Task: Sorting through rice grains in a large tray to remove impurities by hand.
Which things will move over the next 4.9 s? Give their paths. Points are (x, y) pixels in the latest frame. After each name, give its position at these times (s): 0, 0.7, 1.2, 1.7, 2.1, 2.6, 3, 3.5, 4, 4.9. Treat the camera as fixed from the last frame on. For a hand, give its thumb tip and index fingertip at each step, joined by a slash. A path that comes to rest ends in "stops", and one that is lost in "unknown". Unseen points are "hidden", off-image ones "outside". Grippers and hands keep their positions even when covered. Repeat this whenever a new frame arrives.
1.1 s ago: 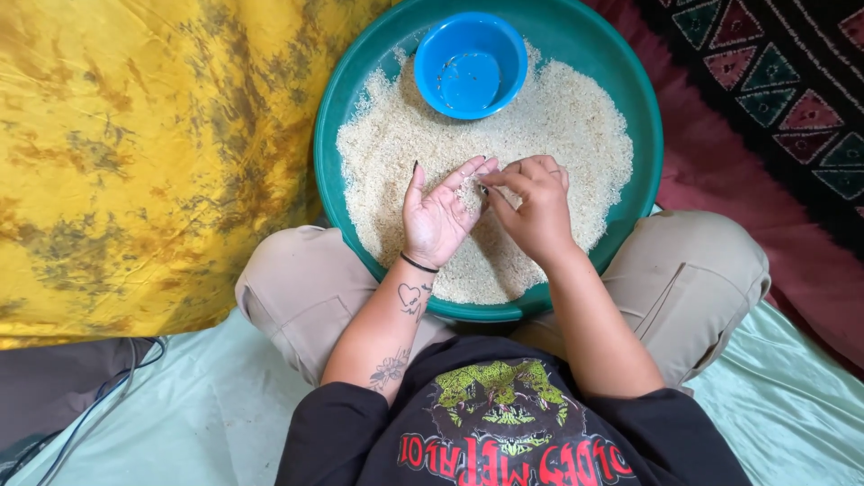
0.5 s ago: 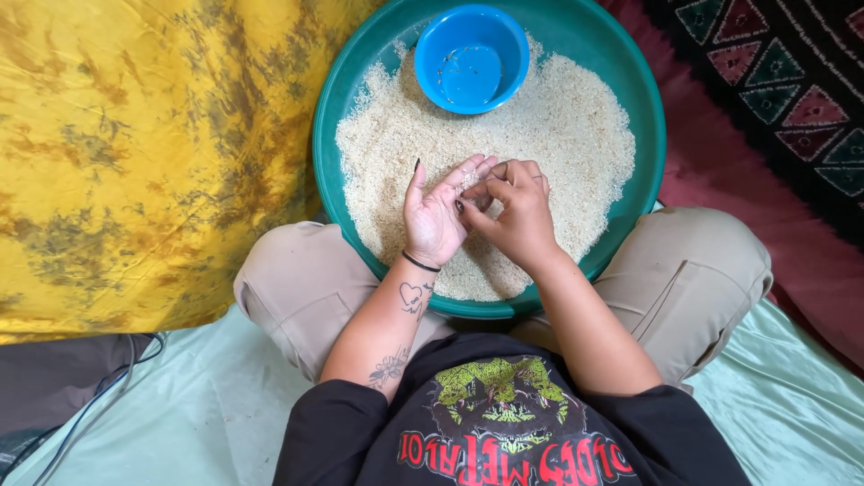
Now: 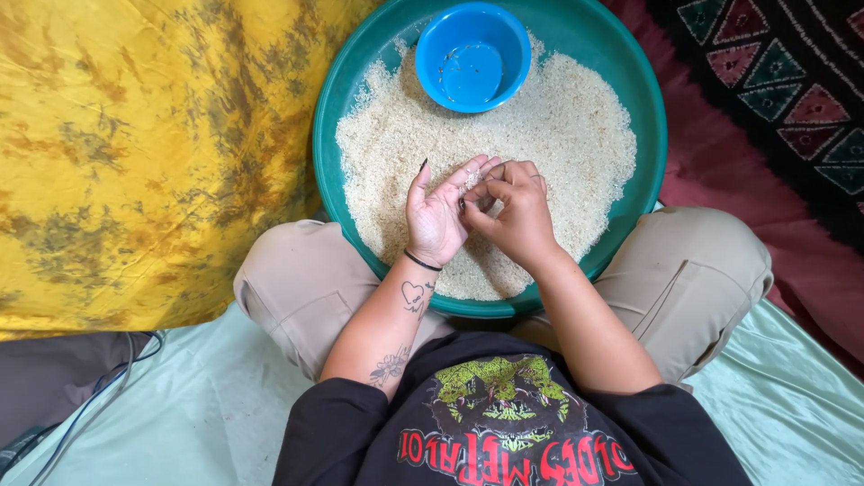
left hand: (418, 166)/(484, 155) (421, 172)/(475, 158) (420, 165)/(482, 157) (425, 165)/(486, 157) (425, 165)/(481, 153) (471, 193)/(427, 161) (474, 202)/(448, 171) (432, 176)/(442, 164) (449, 181)/(448, 165) (436, 120)/(447, 125)
right hand: (468, 208)/(472, 204) (504, 85)/(500, 86) (477, 196)/(476, 188) (474, 194)/(478, 190) (478, 191)/(483, 190) (533, 110)/(527, 99) (483, 200)/(520, 160) (525, 190)/(510, 152) (440, 243)/(437, 227) (524, 119)/(506, 114)

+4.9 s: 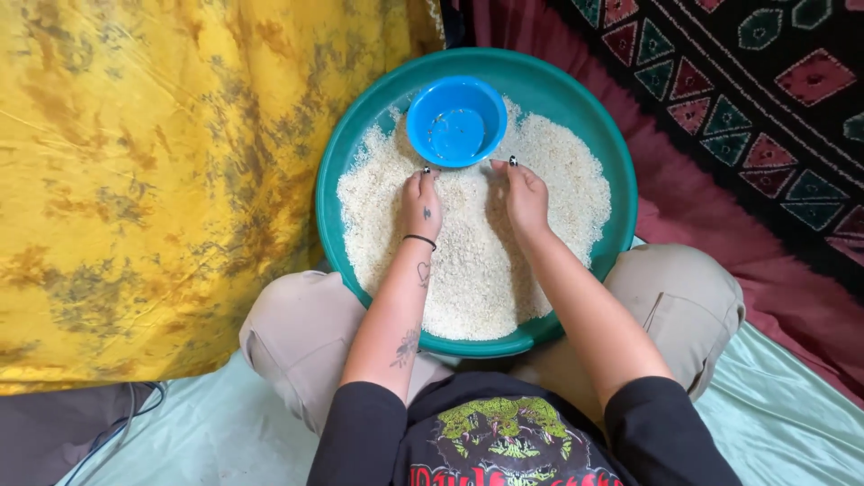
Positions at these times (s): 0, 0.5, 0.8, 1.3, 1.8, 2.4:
white rice grains: (475, 200) (463, 198) (464, 220) (462, 230) (483, 221) (483, 221)
left hand: (431, 172)/(441, 175) (438, 184)/(452, 174) (428, 200)/(439, 192) (422, 210)/(451, 192) (444, 202)/(455, 189) (458, 231)/(456, 210)
right hand: (512, 169)/(495, 166) (502, 181)/(480, 177) (514, 191)/(490, 187) (532, 199)/(507, 190) (507, 238)/(505, 231) (492, 242)/(477, 221)

